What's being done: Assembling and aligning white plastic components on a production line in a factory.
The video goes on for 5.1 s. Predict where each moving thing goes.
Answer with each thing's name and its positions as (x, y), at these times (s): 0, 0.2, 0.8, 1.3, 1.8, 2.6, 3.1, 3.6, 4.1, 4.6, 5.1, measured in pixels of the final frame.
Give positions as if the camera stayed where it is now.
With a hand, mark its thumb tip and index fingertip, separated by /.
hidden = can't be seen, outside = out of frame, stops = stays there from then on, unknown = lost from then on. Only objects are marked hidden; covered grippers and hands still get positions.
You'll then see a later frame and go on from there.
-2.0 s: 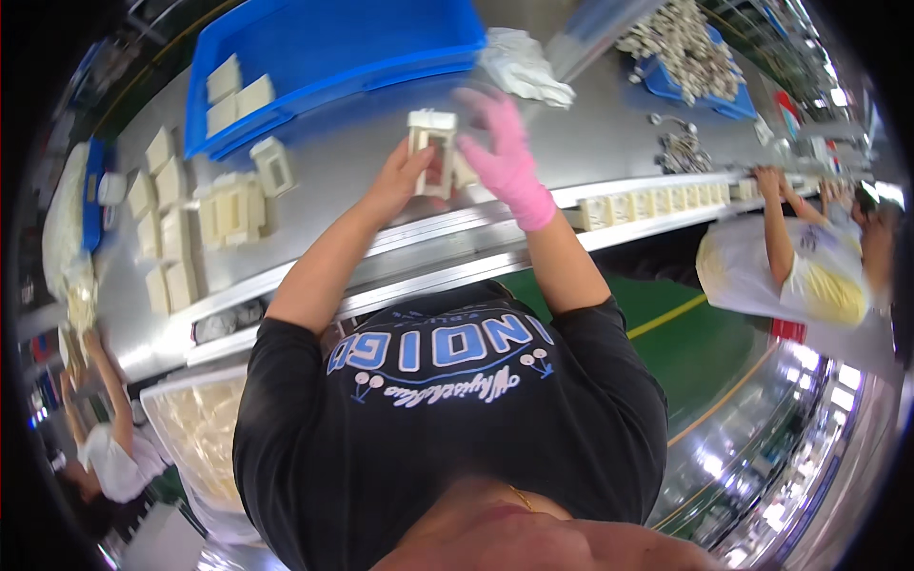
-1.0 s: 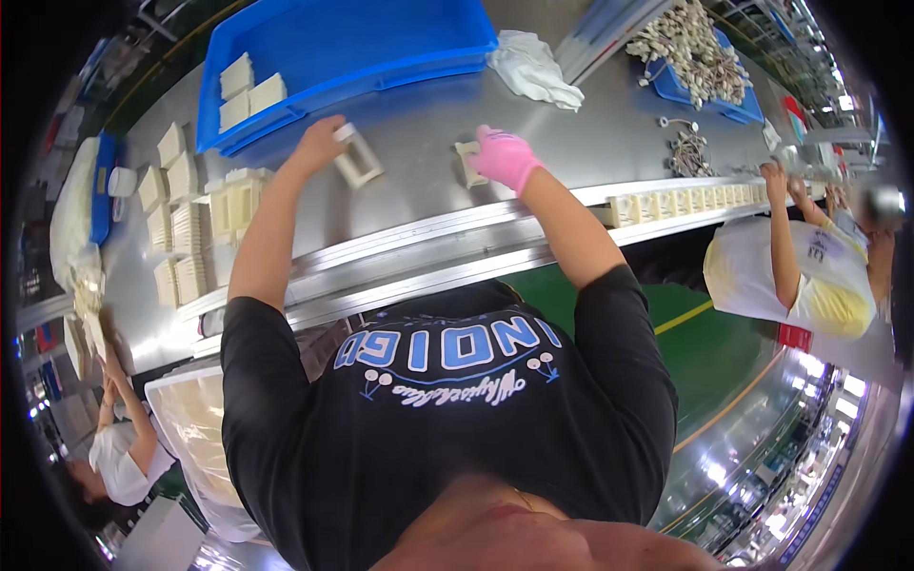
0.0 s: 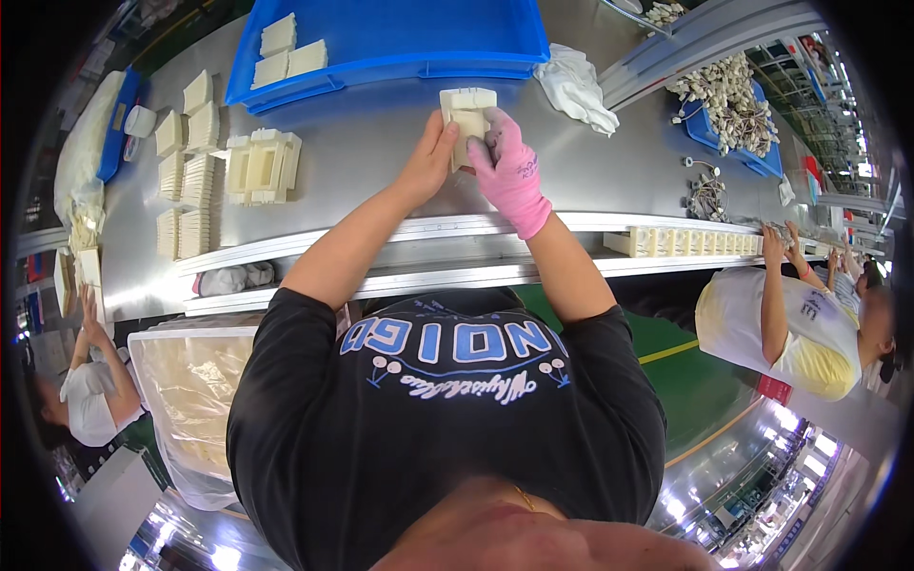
white plastic housing: (466, 126) (467, 119) (473, 146) (562, 245) hidden hidden hidden hidden hidden hidden hidden
white plastic housing: hidden hidden hidden hidden (292, 115) (455, 130) (453, 120) (468, 145) (537, 237) hidden hidden
white plastic housing: hidden hidden hidden hidden hidden (279, 166) (279, 166) (279, 166) (279, 166) (286, 177) (382, 116)
cream plastic insert: hidden hidden (499, 171) (499, 171) (500, 168) (465, 141) (458, 134) (460, 153) hidden hidden hidden
left hand: (453, 121)/(467, 117) (451, 116)/(466, 111) (478, 142)/(481, 138) (321, 131)/(333, 102) (279, 106)/(288, 86) (446, 124)/(453, 126) (438, 119)/(453, 114) (464, 138)/(468, 132) (393, 163)/(405, 146) (279, 173)/(286, 172) (364, 129)/(370, 99)
right hand: (475, 143)/(490, 113) (475, 140)/(491, 110) (506, 144)/(512, 103) (581, 224)/(591, 212) (501, 165)/(513, 152) (473, 143)/(478, 135) (463, 147)/(478, 113) (485, 156)/(486, 114) (556, 225)/(555, 199) (529, 180)/(534, 161) (490, 192)/(484, 152)

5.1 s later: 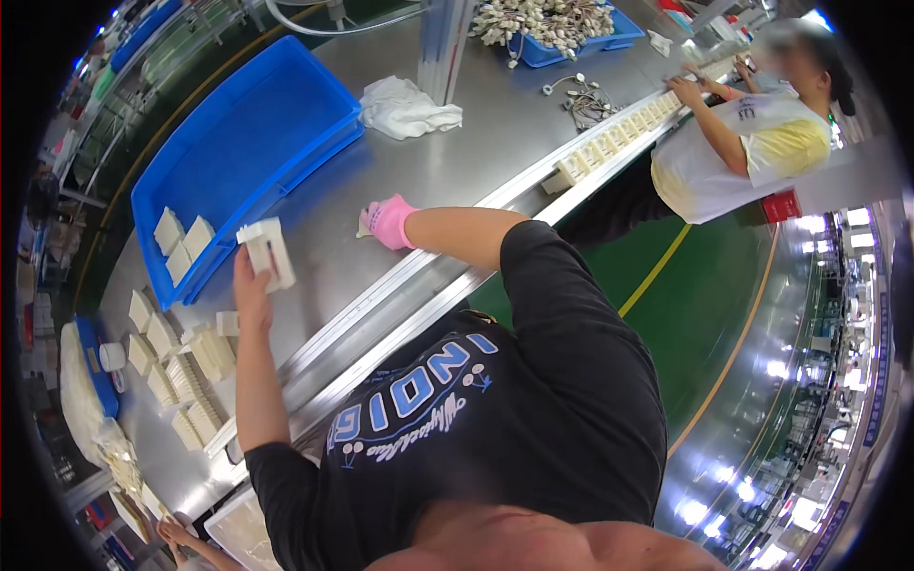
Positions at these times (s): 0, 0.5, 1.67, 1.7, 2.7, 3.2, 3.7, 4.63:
white plastic housing: (267, 254) (311, 239) (312, 239) (313, 238) hidden hidden hidden hidden
white plastic housing: (228, 324) (228, 324) (228, 324) (228, 324) (253, 320) (276, 245) (302, 238) (310, 258)
cream plastic insert: (367, 224) (367, 215) (331, 239) (332, 239) hidden hidden hidden hidden
cream plastic insert: (395, 228) (395, 228) hidden hidden (395, 223) (370, 219) (339, 227) (357, 237)
left hand: (268, 267)/(257, 242) (318, 226)/(317, 224) (328, 221)/(335, 208) (330, 221)/(336, 208) (240, 302)/(234, 297) (284, 226)/(278, 218) (322, 224)/(332, 218) (359, 232)/(362, 220)
right hand: (399, 245)/(374, 216) (381, 220)/(388, 214) (347, 244)/(329, 216) (349, 239)/(331, 211) (404, 219)/(405, 196) (378, 219)/(377, 209) (342, 223)/(337, 202) (366, 216)/(348, 167)

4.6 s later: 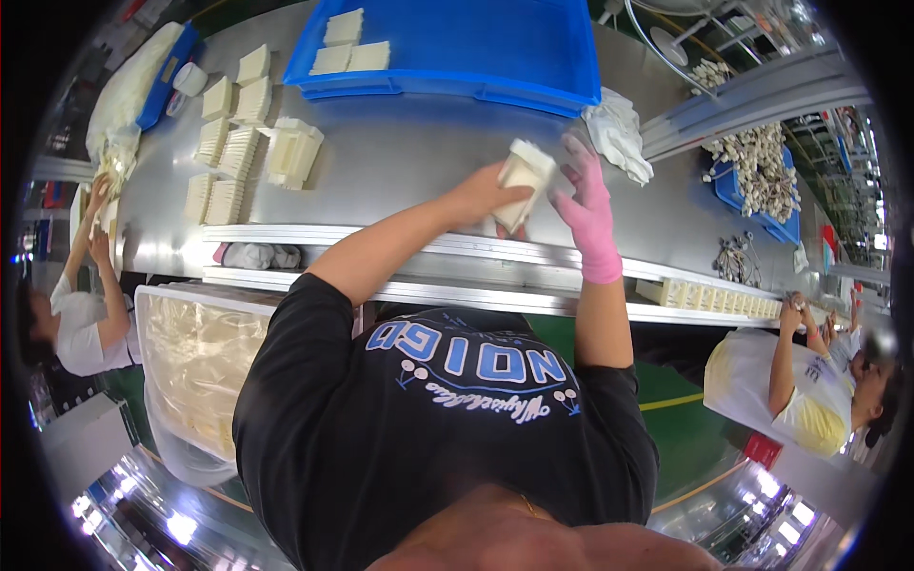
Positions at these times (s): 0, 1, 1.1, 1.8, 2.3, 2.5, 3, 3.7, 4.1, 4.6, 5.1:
clear plastic crate liner: (196, 371) (196, 371) (196, 371) (222, 425) (237, 414) (249, 413) (249, 380) (234, 400) (241, 378) (213, 380) (237, 368)
left hand: (531, 191)/(533, 182) (312, 211)/(300, 196) (278, 244)/(260, 236) (272, 360)/(271, 341) (327, 451)/(322, 452) (336, 491)/(333, 497) (286, 449)/(286, 445) (223, 460)/(218, 465) (195, 430)/(189, 431) (162, 444)/(155, 448) (167, 416)/(169, 399)
right hand: (556, 188)/(574, 140) (533, 207)/(520, 177) (523, 210)/(508, 180) (272, 359)/(242, 368) (279, 291)/(241, 316) (336, 309)/(331, 315) (336, 300)/(324, 295) (198, 327)/(186, 316) (160, 323)/(157, 318) (128, 265)/(122, 256) (145, 280)/(154, 291)

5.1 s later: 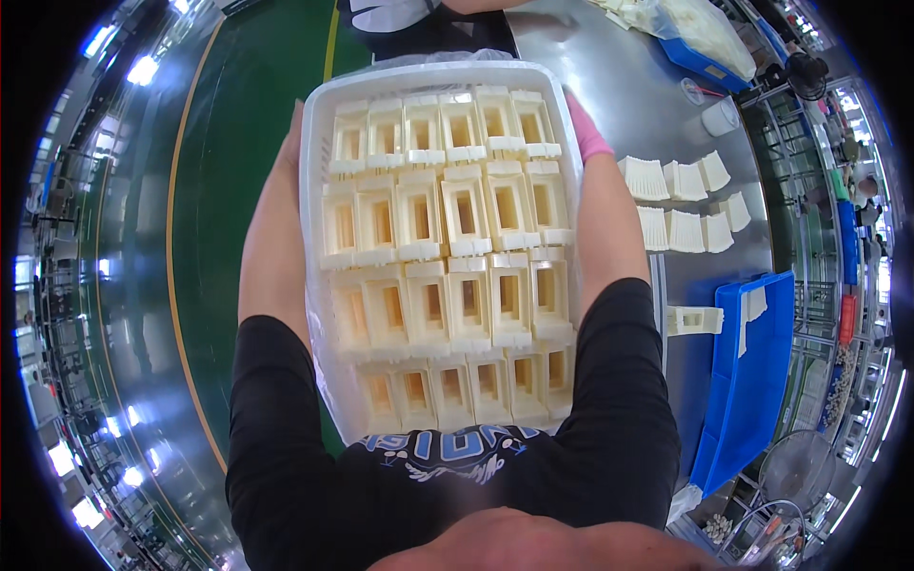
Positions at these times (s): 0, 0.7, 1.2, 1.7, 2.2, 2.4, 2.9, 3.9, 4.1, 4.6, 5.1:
stacked row of white plastic housings: (441, 128) (441, 128) (437, 126) (436, 122) (435, 123) (439, 124) (442, 116) (694, 337) (703, 390) (669, 389) (683, 382)
left hand: (325, 103)/(352, 105) (351, 118)/(341, 119) (394, 100)/(381, 110) (384, 101)/(387, 114) (401, 101)/(386, 111) (410, 101)/(386, 101) (407, 107)/(388, 100) (693, 280)/(662, 208) (715, 358)/(705, 304) (680, 371)/(674, 343) (697, 268)/(718, 268)
right hand: (552, 83)/(525, 89) (541, 101)/(540, 101) (482, 96)/(492, 89) (478, 98)/(485, 95) (479, 103)/(484, 103) (482, 103)/(488, 106) (487, 93)/(484, 94) (726, 369)/(717, 345) (713, 417)/(713, 399) (656, 430)/(659, 425) (659, 426)/(660, 426)

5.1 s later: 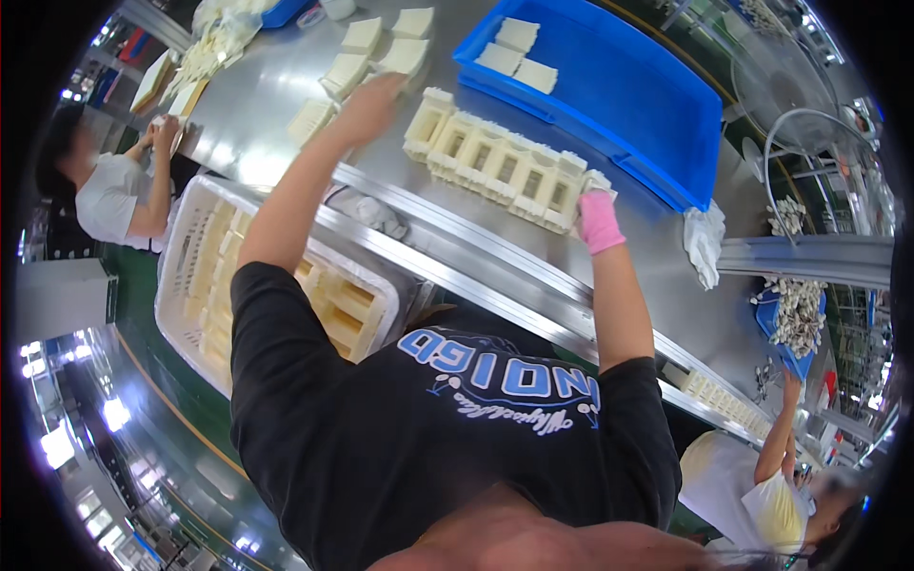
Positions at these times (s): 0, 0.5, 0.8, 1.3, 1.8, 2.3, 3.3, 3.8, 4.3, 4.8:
white plastic housing: (593, 200) (595, 191) (591, 202) (606, 214) (598, 210) (577, 219) (554, 236) (592, 226) (630, 230) (624, 244)
cream plastic insert: hidden hidden hidden hidden hidden hidden hidden hidden (656, 266) (649, 283)
stack of cream plastic inserts: (341, 140) (341, 140) (341, 140) (341, 140) (347, 141) (420, 80) (642, 260) (658, 272) (669, 274) (669, 274)
left hand: (391, 105)/(408, 79) (313, 163)/(349, 116) (314, 178)/(341, 125) (326, 171)/(357, 123) (348, 163)/(345, 112) (420, 105)/(397, 53) (584, 215)/(594, 219) (593, 204)/(604, 205) (624, 234)/(629, 230) (639, 246)/(633, 246)
right hand: (579, 210)/(580, 209) (595, 186)/(596, 187) (608, 193)/(606, 189) (620, 199)/(616, 195) (614, 200)/(621, 195) (614, 190)/(619, 182) (639, 236)/(642, 234) (643, 255)/(668, 249) (662, 273)/(675, 269) (664, 283)/(650, 281)

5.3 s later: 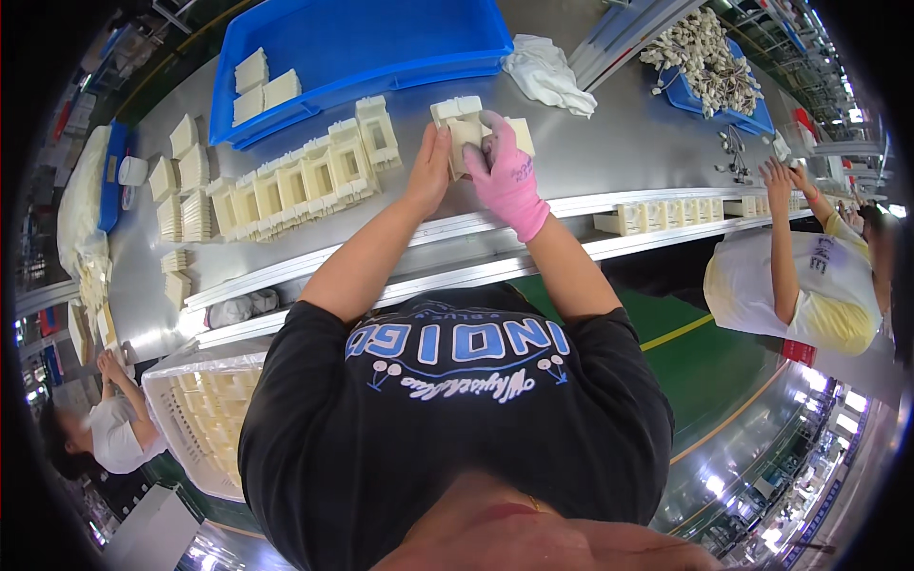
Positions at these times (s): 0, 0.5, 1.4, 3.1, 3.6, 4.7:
white plastic housing: (460, 133) (465, 141) (573, 233) hidden hidden hidden
white plastic housing: (377, 133) (377, 133) (376, 139) (439, 149) (442, 135) (545, 230)
cream plastic insert: hidden hidden hidden (509, 139) (452, 147) hidden
left hand: (440, 128)/(453, 119) (460, 133)/(467, 130) (375, 114)/(369, 93) (438, 134)/(440, 139) (426, 130)/(432, 128) (451, 157)/(460, 154)
right hand: (470, 151)/(482, 121) (472, 159)/(470, 127) (596, 203)/(607, 197) (509, 137)/(526, 123) (459, 148)/(466, 123) (546, 201)/(546, 173)

